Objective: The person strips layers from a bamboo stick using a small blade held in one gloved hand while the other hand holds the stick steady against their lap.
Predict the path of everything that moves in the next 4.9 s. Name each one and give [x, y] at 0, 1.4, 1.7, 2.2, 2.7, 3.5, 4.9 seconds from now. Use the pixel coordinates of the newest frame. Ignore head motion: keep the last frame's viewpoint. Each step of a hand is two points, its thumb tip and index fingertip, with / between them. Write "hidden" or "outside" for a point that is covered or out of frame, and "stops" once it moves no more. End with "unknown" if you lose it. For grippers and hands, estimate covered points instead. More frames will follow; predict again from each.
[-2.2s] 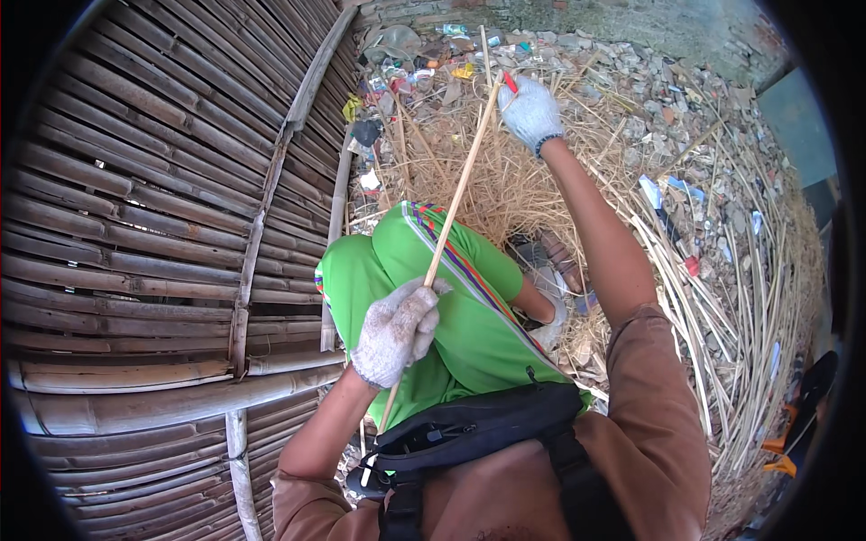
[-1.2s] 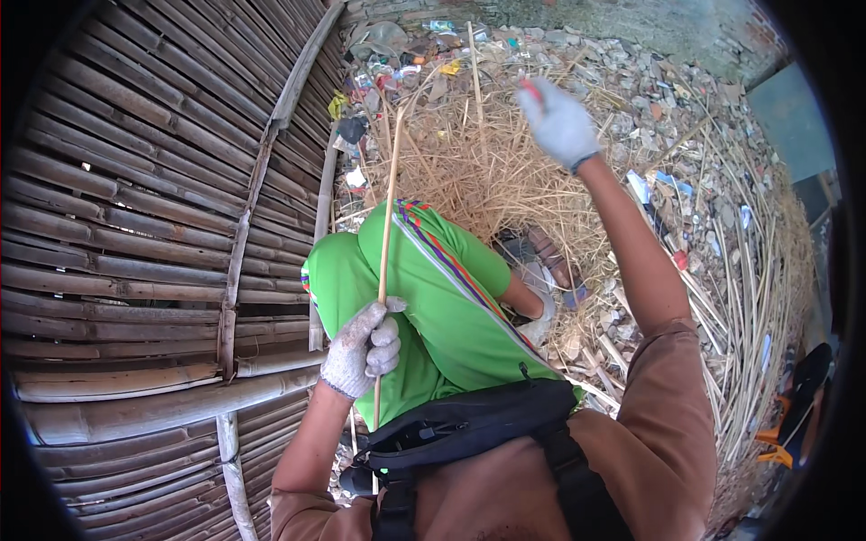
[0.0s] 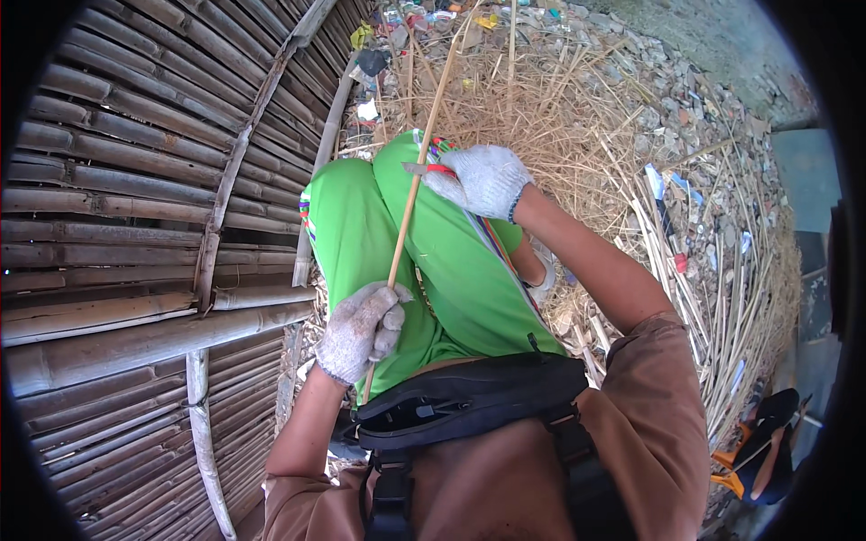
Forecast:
thin bamboo stick: [409, 214] [394, 235] [384, 253] [368, 287] [353, 310] [388, 287] [406, 230]
small red-handled knife: [432, 168] [431, 169] [427, 171] [430, 168] [425, 176] [443, 138] [434, 174]
left hand: [388, 293]/[403, 302] [376, 301]/[373, 297] [365, 326]/[362, 324] [334, 406]/[332, 401] [325, 427]/[322, 420] [381, 338]/[388, 335] [397, 240]/[419, 247]
right hand: [425, 183]/[448, 175] [419, 181]/[444, 179] [414, 184]/[444, 180] [418, 182]/[451, 178] [420, 189]/[444, 178] [441, 142]/[466, 138] [420, 185]/[461, 190]

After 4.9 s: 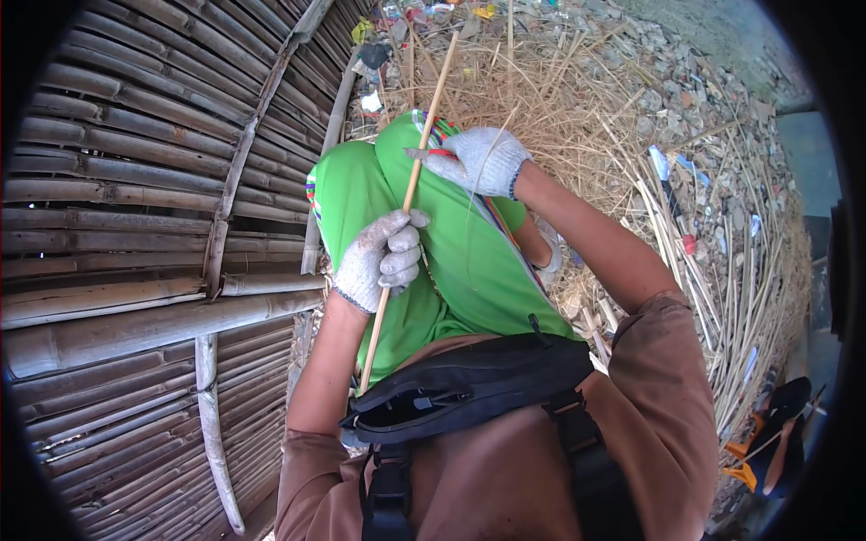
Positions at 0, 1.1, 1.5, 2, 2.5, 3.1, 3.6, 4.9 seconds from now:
thin bamboo stick: [407, 206] [380, 288] [392, 212] [381, 248] [383, 259] [384, 251] [371, 295] [372, 257]
left hand: [399, 216]/[420, 221] [355, 361]/[373, 366] [392, 227]/[404, 238] [376, 268]/[389, 282] [380, 277]/[392, 291] [384, 264]/[396, 276] [356, 357]/[372, 368] [365, 290]/[362, 290]

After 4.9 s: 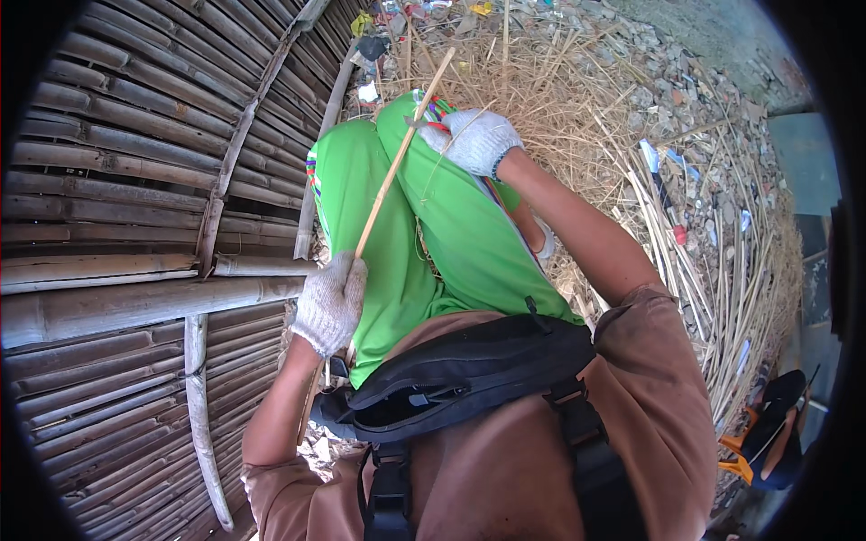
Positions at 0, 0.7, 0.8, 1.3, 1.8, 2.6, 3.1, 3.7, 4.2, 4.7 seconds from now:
thin bamboo stick: [368, 230] [359, 270] [363, 255] [378, 186] [355, 228] [340, 244] [362, 188] [324, 247] [356, 194] [349, 201]
left hand: [360, 263]/[357, 264] [334, 362]/[332, 366] [341, 339]/[337, 339] [372, 212]/[361, 210] [334, 301]/[323, 287] [316, 318]/[309, 306] [350, 218]/[342, 214] [280, 343]/[274, 325] [343, 223]/[335, 222] [330, 237]/[327, 223]

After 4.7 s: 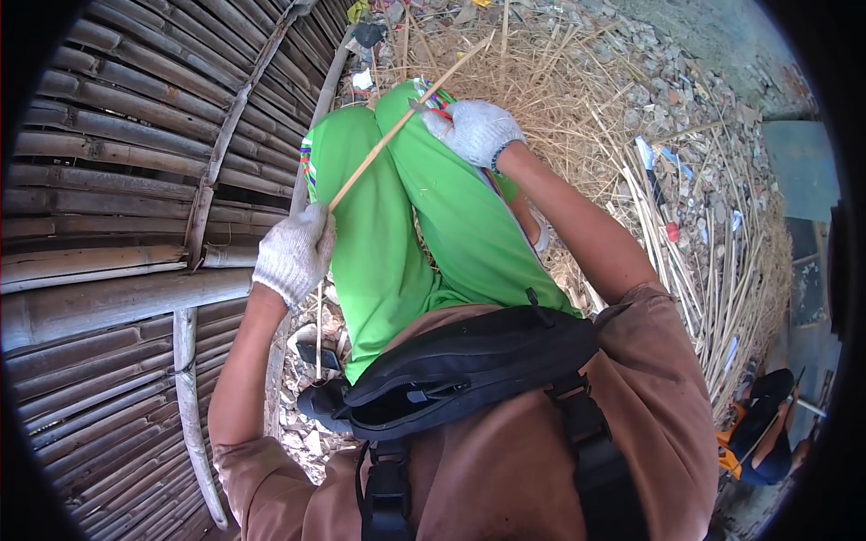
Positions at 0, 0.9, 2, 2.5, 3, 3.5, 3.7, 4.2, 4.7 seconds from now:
thin bamboo stick: [345, 189] [352, 174] [317, 232] [368, 155] [330, 208] [321, 217] [330, 216] [331, 236] [369, 172]
left hand: [325, 226]/[322, 212] [343, 196]/[335, 195] [274, 316]/[272, 309] [362, 170]/[353, 173] [296, 271]/[296, 273] [267, 319]/[270, 316] [282, 307]/[281, 305] [288, 332]/[291, 331] [361, 192]/[359, 208]

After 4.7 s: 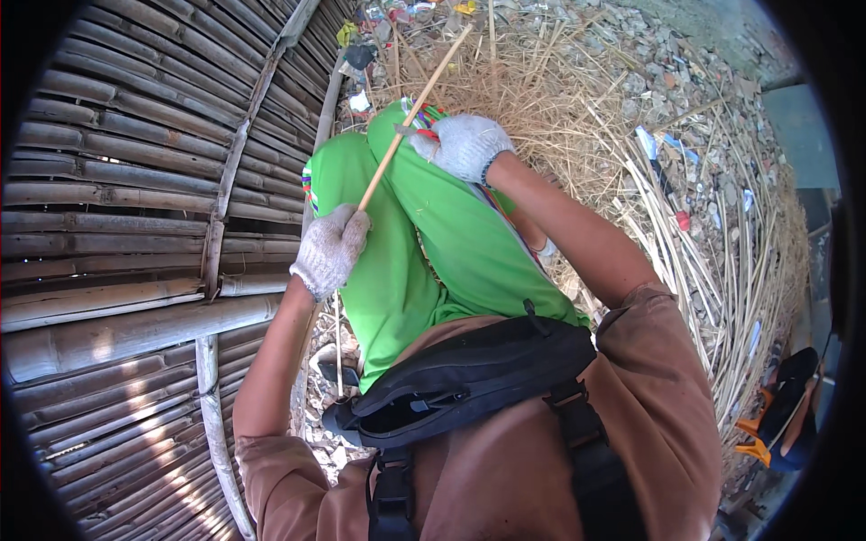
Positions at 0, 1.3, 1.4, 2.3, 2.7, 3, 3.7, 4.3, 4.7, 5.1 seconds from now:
thin bamboo stick: [368, 196] [359, 232] [362, 217] [356, 242] [355, 266] [372, 269] [403, 225] [403, 209] stops
small red-handled knife: [421, 133] [422, 130] [420, 133] [419, 137] [424, 133] [444, 96] [459, 104] [471, 111] [470, 79] [452, 104]
left hand: [361, 216]/[362, 231] [347, 281]/[345, 266] [357, 242]/[353, 232] [352, 262]/[355, 263] [342, 320]/[350, 320] [357, 335]/[361, 333] [393, 284]/[391, 277] [392, 270]/[388, 266] stops
right hand: [410, 140]/[444, 148] [413, 140]/[445, 145] [410, 143]/[444, 147] [407, 146]/[443, 152] [407, 141]/[442, 143] [428, 104]/[460, 105] [438, 86]/[450, 114] [460, 118]/[483, 119] [452, 90]/[472, 97] [439, 113]/[458, 112]

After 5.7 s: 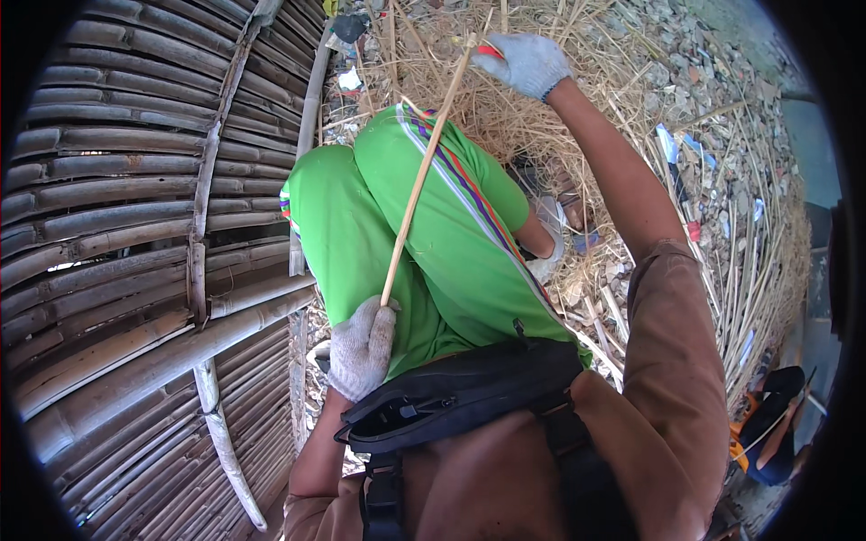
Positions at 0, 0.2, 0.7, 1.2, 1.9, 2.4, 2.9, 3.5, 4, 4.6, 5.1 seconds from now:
thin bamboo stick: [402, 238] [411, 239] [382, 249] [397, 244] [408, 243] [386, 237] [402, 226] [409, 228] [422, 228] [426, 214] [407, 202]
small red-handled knife: [484, 50] [515, 47] [654, 24] [491, 98] [488, 56] [468, 72] [448, 89] [459, 59] [468, 36] [454, 92] [440, 149]
left hand: [384, 312]/[390, 309] [389, 307]/[397, 308] [365, 335]/[379, 339] [381, 330]/[389, 331] [385, 333]/[393, 331] [373, 326]/[387, 319] [378, 305]/[398, 310] [391, 316]/[405, 308] [406, 309]/[414, 304] [409, 291]/[413, 279] [402, 238]/[407, 237]
right hand: [475, 58]/[498, 48] [499, 56]/[516, 50] [625, 18]/[639, 31] [484, 113]/[518, 108] [474, 75]/[508, 70] [592, 39]/[603, 55] [440, 101]/[467, 102] [537, 14]/[550, 29] [447, 48]/[466, 43] [527, 33]/[554, 38] [429, 163]/[463, 162]

